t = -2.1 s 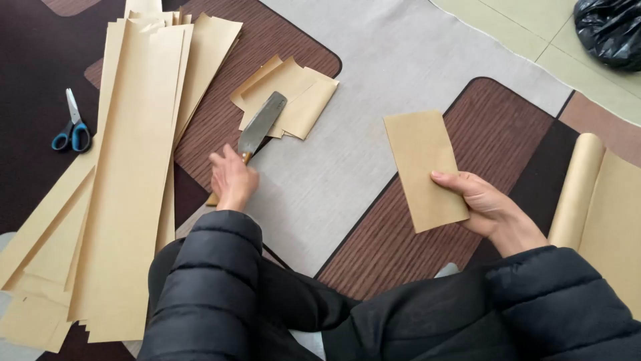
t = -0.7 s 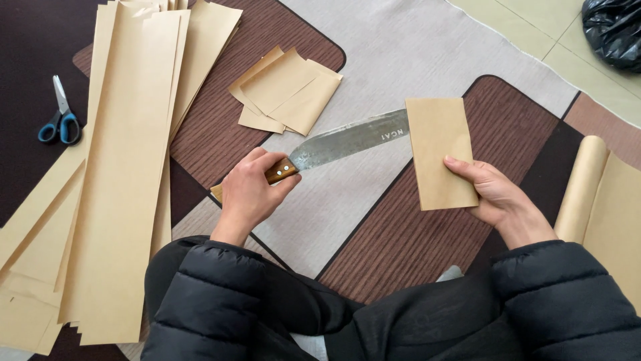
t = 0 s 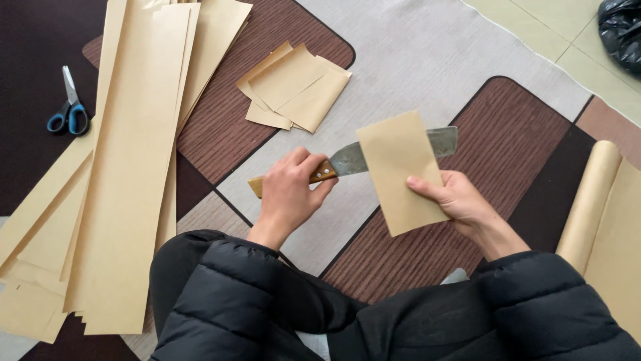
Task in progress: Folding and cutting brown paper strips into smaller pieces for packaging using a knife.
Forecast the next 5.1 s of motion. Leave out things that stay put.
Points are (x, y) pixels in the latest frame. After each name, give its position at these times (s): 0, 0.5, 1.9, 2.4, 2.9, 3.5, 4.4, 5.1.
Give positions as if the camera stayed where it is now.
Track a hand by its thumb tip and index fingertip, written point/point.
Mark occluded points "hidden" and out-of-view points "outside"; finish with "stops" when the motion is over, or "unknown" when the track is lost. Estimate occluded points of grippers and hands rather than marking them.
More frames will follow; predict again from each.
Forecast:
knife with wooden handle: (351, 160) (345, 157) (322, 154) (347, 164) (316, 151) (345, 161) (344, 160) (295, 161)
small folded brown paper piece: (403, 173) (399, 177) (417, 170) (395, 184) (417, 174) (393, 190) (389, 198) (402, 169)
left hand: (330, 178)/(324, 163) (327, 176)/(320, 160) (306, 174)/(299, 155) (330, 179)/(324, 162) (298, 171)/(291, 152) (327, 179)/(322, 160) (324, 179)/(320, 160) (278, 182)/(269, 170)
right hand: (411, 182)/(415, 189) (408, 186)/(413, 193) (429, 180)/(434, 185) (406, 194)/(410, 197) (430, 184)/(434, 188) (404, 197)/(410, 201) (402, 206)/(409, 209) (411, 180)/(417, 180)

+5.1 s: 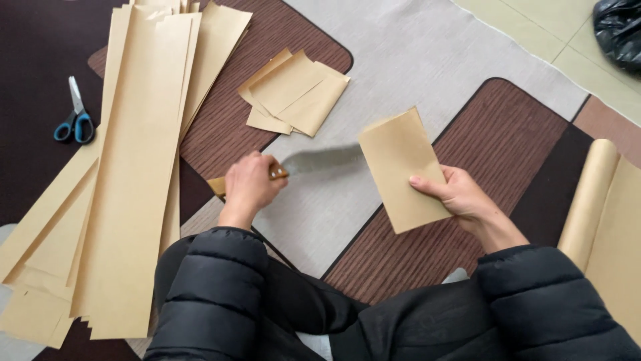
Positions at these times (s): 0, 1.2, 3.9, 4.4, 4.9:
knife with wooden handle: (298, 164) (313, 170) stops
small folded brown paper piece: (405, 170) (294, 80) (352, 86) stops
left hand: (283, 185)/(274, 174) (275, 109)/(264, 102) (310, 132)/(302, 109) (308, 129)/(299, 107) (292, 115)/(284, 91)
right hand: (413, 181)/(419, 181) (373, 172)/(365, 171) unknown

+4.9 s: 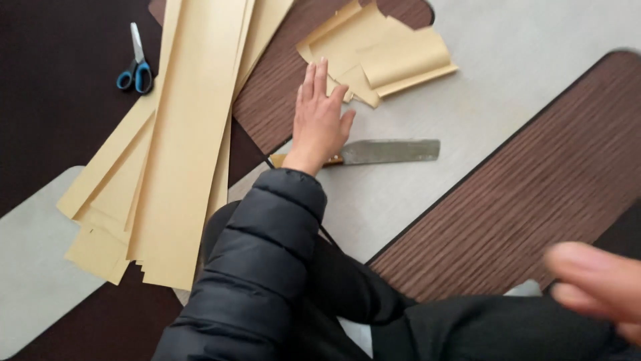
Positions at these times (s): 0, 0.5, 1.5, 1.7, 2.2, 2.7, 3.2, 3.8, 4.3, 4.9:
long brown paper strip: (191, 115) (191, 115) (230, 145) (222, 147) (307, 148) (381, 157) (355, 190) (417, 191) (433, 197) (429, 198)
left hand: (348, 116)/(342, 90) (261, 181)/(253, 160) (192, 229)/(181, 215) (183, 196)/(180, 198) (351, 163)/(344, 159) (335, 146)/(345, 141) (244, 125)/(238, 105) (430, 216)/(457, 195) (453, 231)/(464, 207) (452, 234)/(464, 209)

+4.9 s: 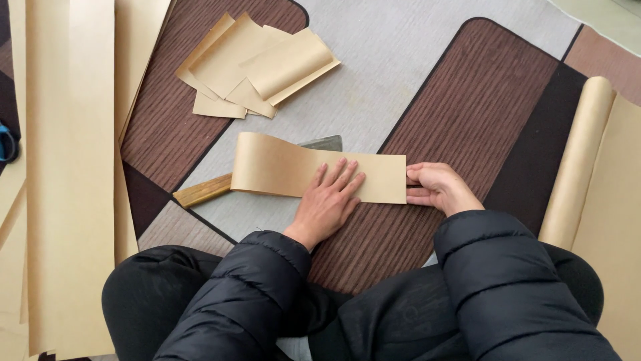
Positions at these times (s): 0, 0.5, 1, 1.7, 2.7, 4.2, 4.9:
long brown paper strip: (317, 172) (317, 172) (317, 173) (408, 171) (441, 183) (439, 178) (444, 178)
left hand: (356, 199)/(362, 173) (358, 199)/(363, 172) (358, 200)/(363, 173) (358, 194)/(357, 161) (357, 192)/(360, 169) (288, 174)/(285, 158) (262, 185)/(258, 180)
right hand: (411, 172)/(407, 170) (411, 170)/(406, 169) (407, 168)/(406, 172) (491, 159)/(490, 163) (521, 183)/(524, 184) (368, 184)/(358, 162) (365, 192)/(363, 157)

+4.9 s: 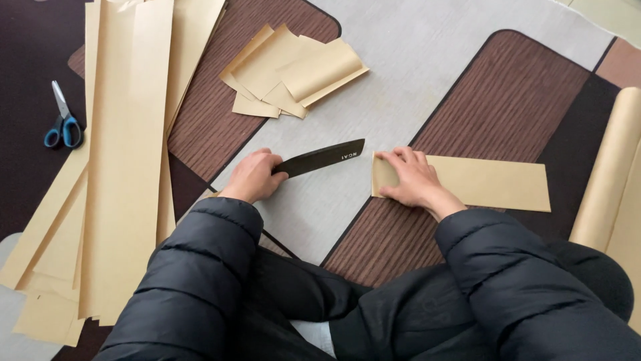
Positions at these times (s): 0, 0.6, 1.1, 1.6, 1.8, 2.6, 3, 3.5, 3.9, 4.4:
knife with wooden handle: (286, 168) (310, 171) (313, 184) (311, 194) (310, 195) (307, 154) (304, 140) (308, 163) (289, 145) (279, 144)
left hand: (283, 177)/(280, 172) (301, 168)/(302, 173) (301, 180)/(304, 184) (298, 190)/(300, 194) (296, 191)/(299, 195) (307, 160)/(303, 157) (303, 147)/(302, 143) (308, 168)/(307, 165) (292, 151)/(287, 143) (334, 172)/(331, 138)
right hand: (381, 191)/(381, 158) (383, 194)/(383, 155) (388, 199)/(384, 152) (392, 195)/(388, 151) (391, 197)/(387, 152) (388, 200)/(410, 137) (388, 201)/(410, 137) (387, 199)/(411, 136) (387, 200)/(402, 141) (379, 186)/(396, 149)

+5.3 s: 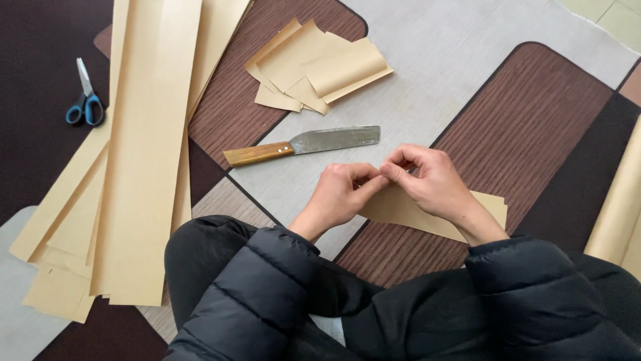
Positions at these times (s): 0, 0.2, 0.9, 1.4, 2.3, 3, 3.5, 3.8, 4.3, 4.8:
knife with wooden handle: (303, 143) (303, 143) (303, 143) (303, 143) (303, 143) (300, 150) (329, 132) (330, 136) (332, 133) (329, 131)
long brown paper strip: (433, 209) (425, 214) (413, 209) (414, 203) (408, 192) (476, 165) (488, 157) stops
left hand: (383, 181)/(383, 184) (382, 176)/(383, 181) (368, 166)/(370, 169) (354, 147)/(364, 157) (351, 144)/(355, 146) (272, 163)/(275, 144) (311, 159)/(299, 146) (312, 160)/(302, 146) (313, 157)/(302, 143) (311, 155)/(301, 141)
right hand: (382, 167)/(384, 174) (394, 156)/(395, 163) (416, 149)/(413, 144) (420, 154)/(422, 161) (415, 181)/(417, 187) (494, 147)/(478, 155) (505, 138)/(490, 147) stops

